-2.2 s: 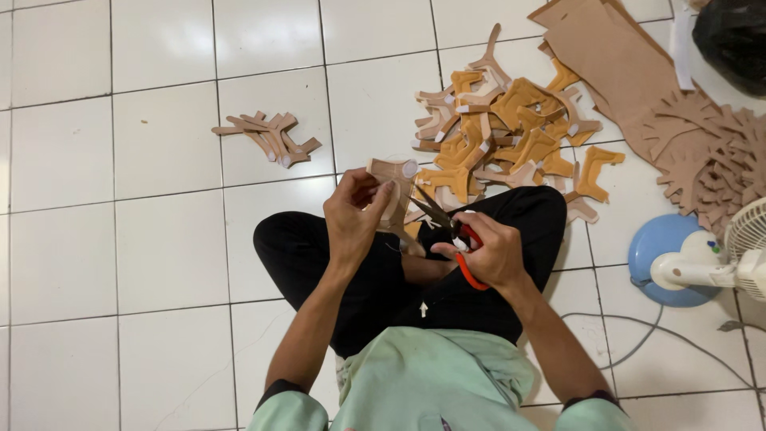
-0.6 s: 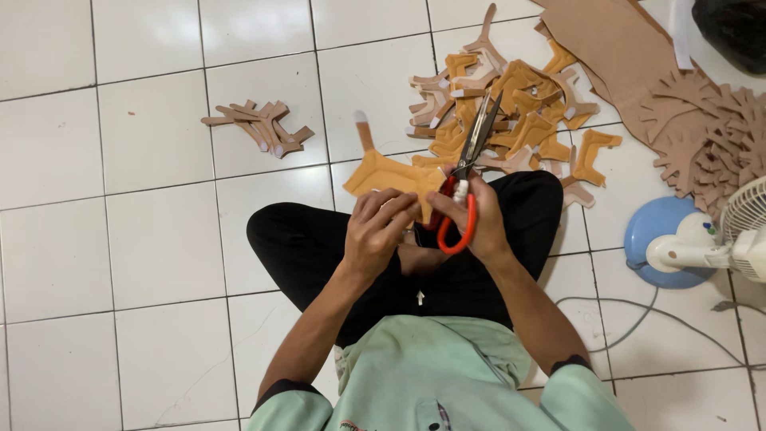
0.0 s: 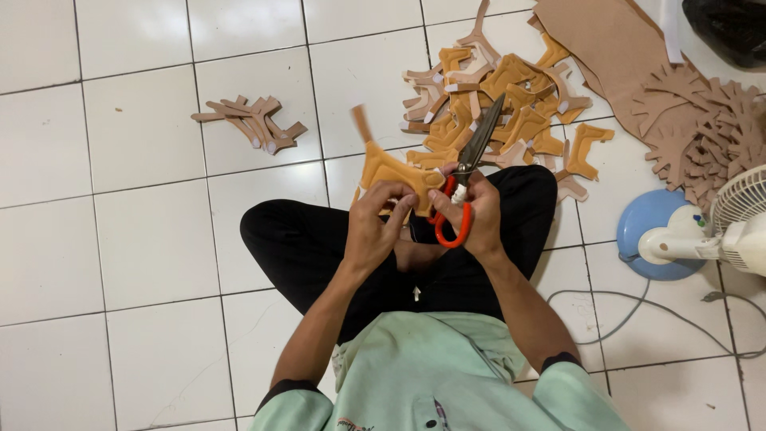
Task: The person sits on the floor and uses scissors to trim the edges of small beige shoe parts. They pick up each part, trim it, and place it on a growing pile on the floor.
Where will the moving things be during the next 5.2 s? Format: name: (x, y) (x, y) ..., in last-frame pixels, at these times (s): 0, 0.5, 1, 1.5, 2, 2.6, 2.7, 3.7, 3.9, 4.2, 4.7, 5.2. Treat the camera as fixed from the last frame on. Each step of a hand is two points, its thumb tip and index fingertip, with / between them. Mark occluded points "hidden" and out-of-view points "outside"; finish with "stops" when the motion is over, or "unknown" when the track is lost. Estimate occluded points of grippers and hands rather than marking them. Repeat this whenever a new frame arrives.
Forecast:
red-handled scissors: (462, 180) (448, 188) (432, 242) (476, 178) (475, 172) (482, 191) (471, 191) (447, 202) (444, 192) (436, 206) (419, 233) (419, 235)
beige shoe part with orange backing: (395, 176) (385, 170) (375, 155) (399, 179) (428, 210) (377, 176) (376, 172) (387, 180) (387, 178) (334, 177) (323, 182) (324, 182)
left hand: (413, 199)/(412, 192) (398, 187)/(399, 191) (387, 186)/(387, 186) (373, 191)/(375, 193) (443, 213)/(409, 181) (379, 184)/(379, 176) (373, 178)/(371, 171) (379, 178)/(375, 174) (394, 200)/(387, 184) (367, 174)/(367, 168) (359, 178)/(359, 171) (359, 178)/(352, 162)
right hand: (432, 194)/(441, 174) (420, 201)/(430, 183) (451, 236)/(424, 259) (439, 181)/(451, 172) (447, 175)/(457, 167) (455, 186)/(470, 184) (446, 190)/(458, 188) (420, 213)/(429, 197) (415, 203)/(424, 188) (412, 214)/(420, 200) (413, 242)/(405, 246) (410, 243)/(409, 250)

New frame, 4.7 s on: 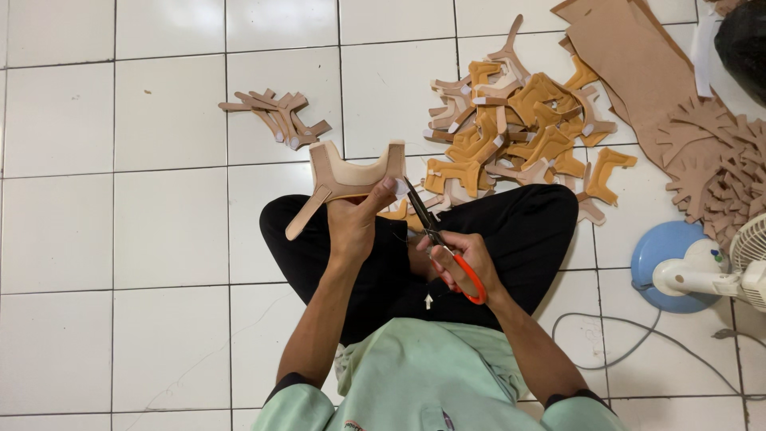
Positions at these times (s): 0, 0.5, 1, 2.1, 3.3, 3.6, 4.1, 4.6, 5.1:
beige shoe part with orange backing: (351, 182) (351, 182) (384, 202) (366, 158) (398, 169) (405, 164) (417, 155) (411, 155) (411, 166)
left hand: (387, 182)/(387, 175) (387, 182)/(380, 165) (419, 199)/(419, 194) (383, 183)/(367, 164) (385, 185)/(390, 168) (394, 187)/(399, 171) (418, 203)/(412, 174) (416, 190)/(408, 161) (417, 198)/(412, 169)
right hand: (435, 250)/(423, 254) (432, 251)/(427, 258) (443, 232)/(425, 241) (438, 246)/(436, 249) (433, 263)/(427, 268) (437, 257)/(434, 270) (443, 241)/(429, 248) (446, 246)/(434, 252) (443, 247)/(438, 261)

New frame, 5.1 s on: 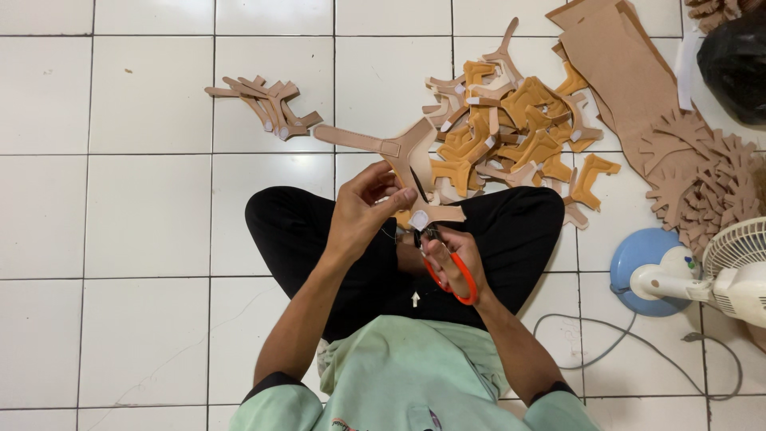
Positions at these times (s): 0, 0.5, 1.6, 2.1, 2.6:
beige shoe part with orange backing: (406, 162) (402, 175) (420, 205) (381, 207) (381, 185)
left hand: (411, 194)/(407, 164) (399, 181)/(397, 165) (401, 193)/(404, 189) (388, 184)/(378, 189) (389, 196)/(380, 173)
right hand: (435, 245)/(428, 258) (436, 245)/(422, 256) (437, 234)/(425, 247) (436, 244)/(426, 247) (440, 259)/(432, 257)

